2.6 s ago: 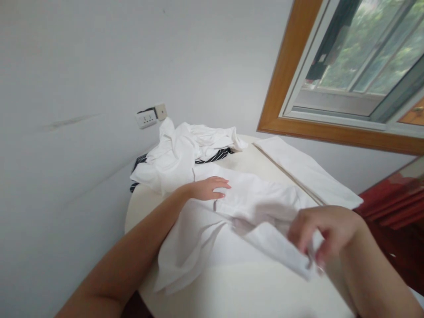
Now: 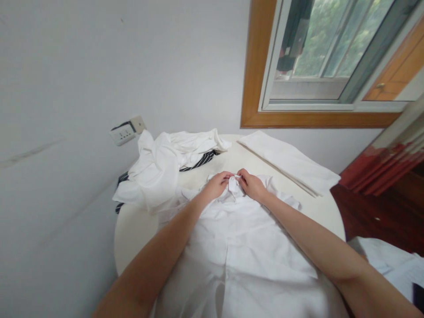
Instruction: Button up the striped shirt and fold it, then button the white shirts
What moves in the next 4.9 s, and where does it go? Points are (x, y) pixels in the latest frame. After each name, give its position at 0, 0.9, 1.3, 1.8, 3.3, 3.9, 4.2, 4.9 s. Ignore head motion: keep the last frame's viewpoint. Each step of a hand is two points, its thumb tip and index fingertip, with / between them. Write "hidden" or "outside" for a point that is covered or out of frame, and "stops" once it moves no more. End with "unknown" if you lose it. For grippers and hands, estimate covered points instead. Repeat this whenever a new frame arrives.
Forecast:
white button-up shirt: (238, 243) (238, 248) (237, 248) (238, 245) (240, 247) (239, 252) (238, 254) (235, 241)
left hand: (228, 181)/(234, 177) (232, 183)/(232, 182) (228, 176)/(227, 178) (236, 185)/(238, 183) (222, 167)/(224, 166) (234, 183)/(240, 180) (234, 182)/(238, 180) (232, 178)/(233, 179)
right hand: (239, 179)/(237, 177) (237, 181)/(236, 180) (241, 174)/(241, 174) (252, 164)/(254, 167) (240, 177)/(241, 181) (242, 167)/(243, 177) (240, 169)/(241, 178) (238, 171)/(242, 181)

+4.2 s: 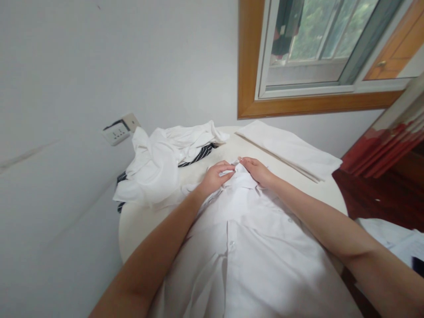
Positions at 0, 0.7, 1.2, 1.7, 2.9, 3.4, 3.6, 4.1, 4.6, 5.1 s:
white button-up shirt: (242, 243) (239, 231) (234, 223) (230, 222) (234, 227) (231, 231) (231, 229) (234, 232) stops
left hand: (234, 173)/(238, 171) (232, 170)/(233, 170) (224, 167)/(227, 166) (207, 157)/(211, 156) unknown
right hand: (239, 160)/(241, 169) (236, 162)/(242, 171) (234, 168)/(232, 166) (238, 212)/(238, 211) (301, 127)/(305, 120) (230, 197)/(219, 192) (234, 191)/(227, 184) (239, 189)/(239, 193) (233, 202)/(236, 207) (234, 203)/(233, 208)

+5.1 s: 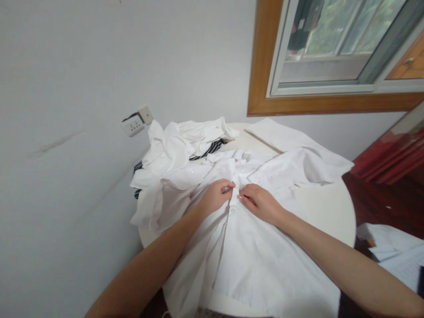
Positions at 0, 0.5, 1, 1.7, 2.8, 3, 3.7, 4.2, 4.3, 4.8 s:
white button-up shirt: (241, 223) (243, 222) (244, 220) (243, 220) (238, 212) (238, 209) (240, 210) (239, 210) (237, 210) (250, 241)
left hand: (234, 192)/(235, 189) (236, 196)/(238, 189) (235, 195)/(240, 194) (238, 189)/(238, 192) (227, 197)/(231, 196) (226, 193)/(227, 192) (219, 184)/(219, 181) (210, 200)/(206, 175) (204, 195)/(206, 180) (247, 219)/(227, 181)
right hand: (243, 196)/(242, 200) (242, 190)/(237, 181) (247, 182)/(251, 194) (245, 186)/(251, 198) (266, 165)/(265, 175) (265, 165)/(265, 176) (265, 200)/(274, 202) (270, 193)/(271, 166) (267, 192)/(264, 170) (255, 204)/(245, 189)

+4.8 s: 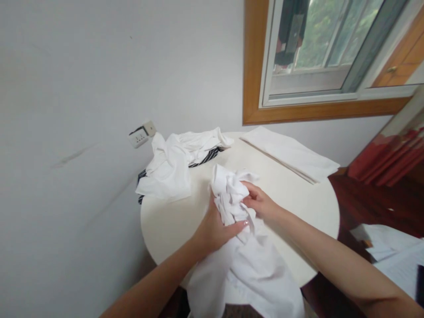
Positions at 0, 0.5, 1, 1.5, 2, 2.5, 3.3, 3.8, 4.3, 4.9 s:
white button-up shirt: (238, 234) (122, 118) (162, 165) (161, 171) stops
off-white collared shirt: (291, 154) (291, 154) (291, 154) (291, 154) (280, 147) (254, 158) (241, 197) (246, 196) (237, 200) (238, 221)
left hand: (236, 215)/(219, 183) (129, 106)/(96, 70) (188, 166)/(179, 149) (223, 179)/(222, 165) (218, 180)/(220, 174) (220, 176)/(207, 162) (229, 217)/(234, 195) (206, 223)/(209, 220) (186, 153)/(185, 168) (230, 197)/(234, 182)
right hand: (240, 201)/(233, 189) (254, 176)/(246, 172) (249, 178)/(242, 178) (277, 165)/(275, 158) (293, 151)/(293, 153) (284, 129)/(285, 128) (273, 234)/(261, 211) (313, 216)/(303, 214) (335, 177)/(340, 173) (271, 192)/(260, 180)

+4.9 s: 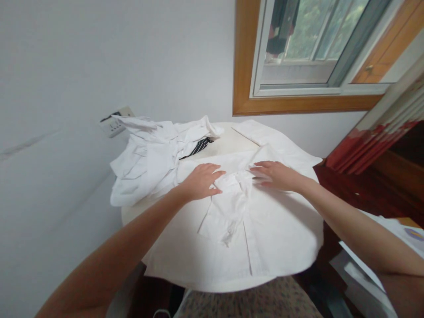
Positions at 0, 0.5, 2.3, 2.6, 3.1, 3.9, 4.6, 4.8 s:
off-white collared shirt: (235, 216) (232, 201) (232, 212) (230, 213) (227, 207) stops
left hand: (221, 190)/(225, 174) (202, 128)/(201, 129) (90, 122)/(97, 107) (209, 136)/(214, 134) (214, 157)/(216, 156) (218, 156)/(219, 157) (221, 156)/(221, 157) (223, 157)/(221, 158)
right hand: (261, 183)/(252, 172) (248, 136)/(247, 122) (256, 166)/(250, 167) (229, 149)/(227, 146) (222, 157)/(223, 155) (225, 151)/(226, 156) (224, 154)/(227, 159) (225, 154)/(228, 159)

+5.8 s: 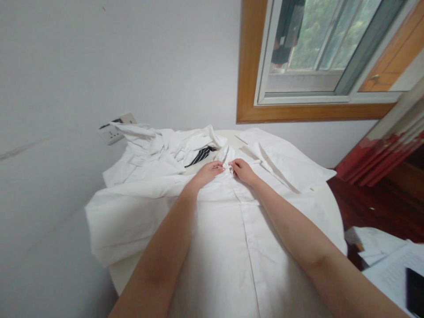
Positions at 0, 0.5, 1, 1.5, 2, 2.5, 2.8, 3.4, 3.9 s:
left hand: (227, 170)/(226, 169) (228, 169)/(225, 168) (225, 165)/(224, 164) (233, 167)/(238, 160) (214, 167)/(223, 165) (226, 167)/(230, 163) (227, 169)/(232, 167) (231, 173)/(233, 172) (228, 166)/(229, 165)
right hand: (230, 163)/(232, 171) (230, 166)/(231, 171) (231, 164)/(232, 169) (244, 152)/(244, 156) (252, 150)/(248, 153) (245, 153)/(242, 155) (248, 153)/(243, 155) (254, 153)/(252, 147) (231, 162)/(232, 167)

